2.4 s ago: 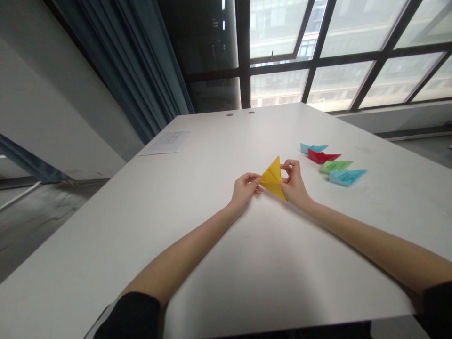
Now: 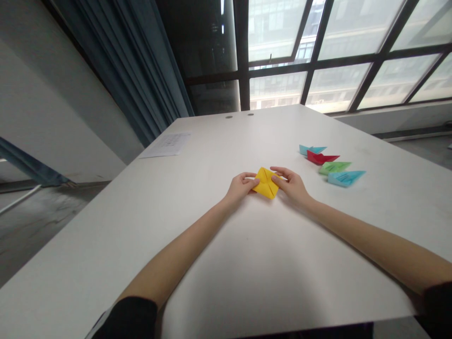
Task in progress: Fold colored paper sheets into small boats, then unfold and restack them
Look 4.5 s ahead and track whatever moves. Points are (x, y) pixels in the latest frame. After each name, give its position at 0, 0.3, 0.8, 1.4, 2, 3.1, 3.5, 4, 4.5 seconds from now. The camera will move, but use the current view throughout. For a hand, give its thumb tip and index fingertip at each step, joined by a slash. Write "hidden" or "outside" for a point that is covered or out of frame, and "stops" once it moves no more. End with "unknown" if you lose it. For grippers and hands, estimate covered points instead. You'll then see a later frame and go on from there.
yellow origami paper boat: (266, 184) (265, 188) (264, 185) (261, 191) (262, 191) (263, 191) stops
left hand: (262, 179)/(257, 177) (262, 184)/(258, 183) (261, 184)/(254, 174) (255, 191)/(256, 186) (263, 199)/(261, 182) (256, 194)/(257, 194) (252, 190)/(258, 184) (258, 196)/(263, 194) (256, 196)/(261, 195)
right hand: (272, 177)/(270, 169) (270, 179)/(269, 177) (271, 179)/(274, 170) (270, 189)/(264, 188) (267, 197)/(264, 191) (272, 190)/(267, 190) (276, 188)/(267, 181) (272, 189)/(267, 190) (273, 187)/(271, 188)

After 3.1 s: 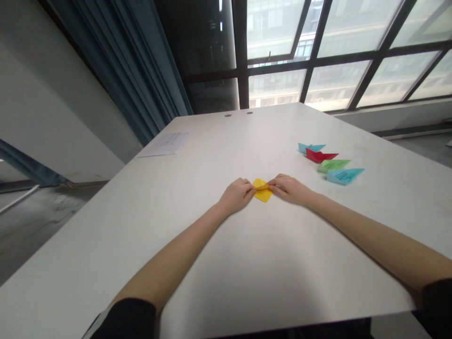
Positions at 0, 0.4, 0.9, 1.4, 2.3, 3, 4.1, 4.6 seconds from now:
left hand: (255, 192)/(256, 192) (251, 187)/(257, 182) (257, 194)/(262, 192) (255, 194)/(260, 192) (248, 190)/(258, 181) (251, 181)/(253, 180) (262, 200)/(259, 190) (263, 199)/(262, 193)

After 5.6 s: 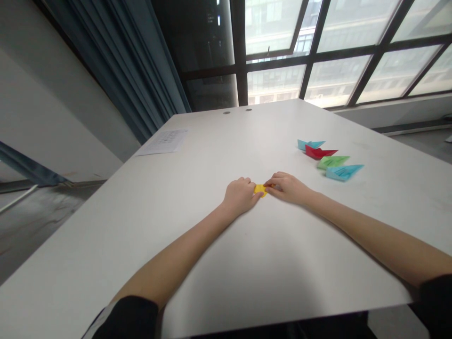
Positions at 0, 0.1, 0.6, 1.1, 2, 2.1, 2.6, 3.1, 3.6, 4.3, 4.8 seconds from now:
yellow origami paper boat: (261, 189) (261, 189) (261, 186) (259, 177) (259, 182) (259, 181) (262, 182) (265, 179) (261, 176) (265, 183) (263, 188)
left hand: (262, 193)/(254, 191) (262, 193)/(252, 192) (258, 190)/(253, 178) (261, 180)/(258, 184) (260, 181)/(254, 184) (260, 182)/(253, 184) (259, 183)/(255, 182) (258, 181)/(262, 175) (261, 182)/(259, 174) (257, 192)/(261, 193) (259, 182)/(261, 179)
right hand: (268, 189)/(265, 188) (268, 189)/(264, 188) (269, 188)/(267, 184) (266, 187)/(269, 186) (263, 189)/(261, 181) (263, 189)/(261, 181) (266, 186)/(262, 177) (271, 177)/(268, 173) (267, 180)/(269, 176) (269, 176)/(269, 178) (266, 179)/(263, 180)

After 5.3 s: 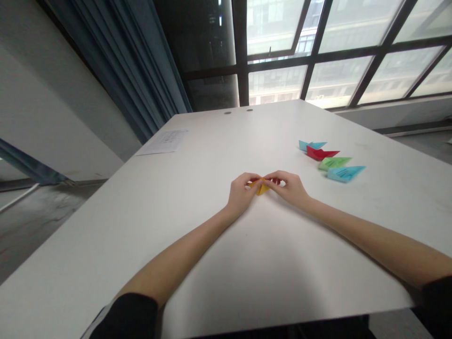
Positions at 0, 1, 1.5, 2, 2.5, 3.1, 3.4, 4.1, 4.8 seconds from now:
yellow origami paper boat: (263, 187) (262, 192) (263, 193) (263, 194) (264, 193) (264, 173) (263, 175) (259, 185) (264, 187)
left hand: (261, 182)/(262, 181) (254, 183)/(258, 185) (254, 188)/(257, 186) (259, 187)/(261, 187) (259, 186)/(261, 184) (261, 181)/(259, 172) (263, 184)/(263, 172) (263, 182)/(259, 174) (268, 185)/(262, 187)
right hand: (266, 182)/(263, 181) (271, 188)/(265, 187) (269, 188)/(264, 188) (268, 187)/(263, 187) (267, 187)/(264, 187) (270, 174)/(269, 173) stops

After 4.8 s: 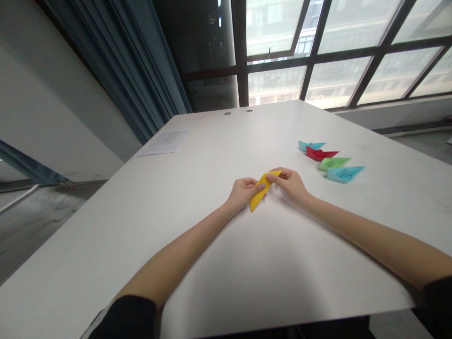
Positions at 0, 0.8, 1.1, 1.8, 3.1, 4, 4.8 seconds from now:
left hand: (267, 185)/(262, 188) (263, 181)/(262, 189) (261, 180)/(261, 187) (253, 176)/(251, 172) (256, 187)/(257, 183) (262, 187)/(262, 185) (265, 187)/(263, 186)
right hand: (268, 176)/(268, 177) (269, 173)/(269, 176) (269, 174)/(268, 168) (269, 183)/(263, 182) (271, 192)/(263, 186) (271, 188)/(265, 183) (274, 190)/(270, 190)

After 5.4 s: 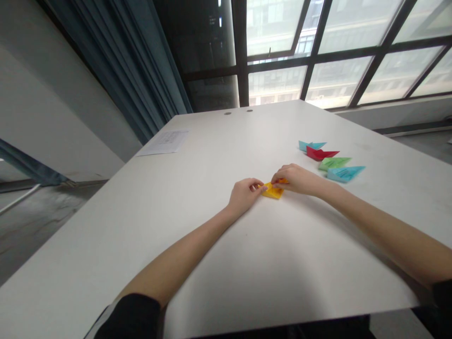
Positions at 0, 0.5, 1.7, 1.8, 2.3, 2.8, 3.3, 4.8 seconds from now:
yellow origami paper boat: (273, 190) (282, 185) (362, 184) stops
left hand: (266, 188)/(264, 187) (257, 183)/(255, 178) unknown
right hand: (276, 185)/(274, 187) (289, 179)/(286, 183) unknown

